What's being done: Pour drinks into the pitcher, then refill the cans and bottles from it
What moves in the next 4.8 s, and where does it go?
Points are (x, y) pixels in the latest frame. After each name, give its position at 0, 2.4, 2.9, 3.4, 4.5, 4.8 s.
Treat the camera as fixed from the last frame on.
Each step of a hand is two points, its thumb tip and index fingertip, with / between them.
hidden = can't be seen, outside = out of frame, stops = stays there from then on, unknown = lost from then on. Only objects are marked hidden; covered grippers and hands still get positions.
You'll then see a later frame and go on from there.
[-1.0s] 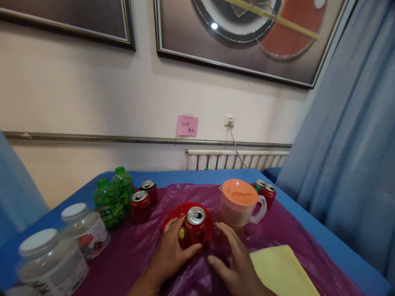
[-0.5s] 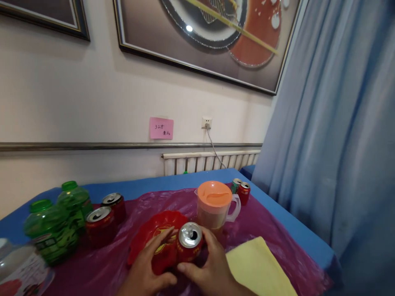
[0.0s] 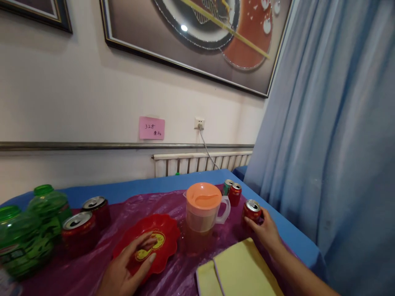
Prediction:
red drink can: (80, 234) (76, 240) (81, 236) (85, 232) (162, 267) (157, 251)
left hand: (153, 253)/(152, 237) (89, 238)/(73, 228) unknown

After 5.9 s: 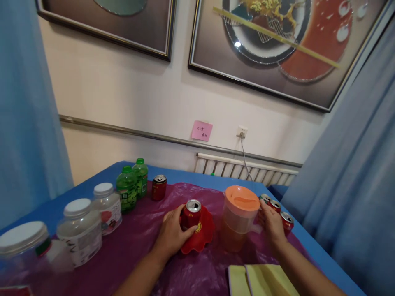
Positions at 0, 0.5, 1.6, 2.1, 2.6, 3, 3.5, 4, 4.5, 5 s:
red drink can: (191, 215) (194, 220) stops
clear pitcher with orange lid: (238, 217) (237, 216) (231, 215) (231, 215) (230, 217) (231, 216) stops
left hand: (193, 226)/(187, 205) (197, 233)/(193, 211) (197, 239)/(194, 214) stops
right hand: (260, 201)/(261, 213) (245, 185)/(255, 197) (230, 184)/(245, 193) stops

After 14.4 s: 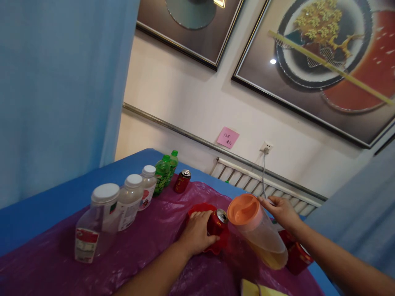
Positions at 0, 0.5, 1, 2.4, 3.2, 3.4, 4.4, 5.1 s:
red drink can: (218, 223) (218, 223) (218, 223) (216, 219) (214, 214) (213, 214) (223, 218) (321, 276)
clear pitcher with orange lid: (257, 230) (257, 230) (257, 231) hidden (261, 221) stops
left hand: (218, 241)/(215, 215) (218, 241)/(216, 216) (218, 242)/(216, 215) (216, 236)/(215, 213) (216, 224)/(213, 204) (216, 223)/(213, 204) (220, 231)/(219, 205) (220, 214)/(216, 201)

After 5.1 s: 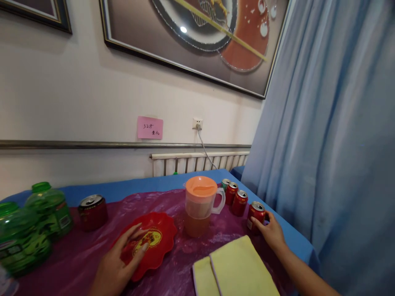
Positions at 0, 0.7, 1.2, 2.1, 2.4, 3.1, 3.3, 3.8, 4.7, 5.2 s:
red can with black rim: (93, 213) (93, 213) (93, 213) (97, 217) (136, 242) (159, 245) (161, 243) (158, 249) (143, 240) (144, 239)
left hand: (144, 241)/(141, 224) (139, 243)/(140, 231) (129, 247)/(132, 242) (122, 257)/(126, 250) (131, 254)/(105, 233) (152, 263)/(148, 232) (150, 264)/(151, 234) (154, 265)/(153, 234) (146, 251)/(137, 230) (146, 253)/(139, 230)
right hand: (252, 216)/(259, 211) (255, 232)/(259, 232) (168, 292)/(161, 282) (86, 220)/(100, 198) (128, 252)/(130, 218) (149, 262)/(162, 228) (157, 258)/(169, 222) (153, 265)/(165, 227) (200, 227)/(205, 204) (219, 195)/(221, 206)

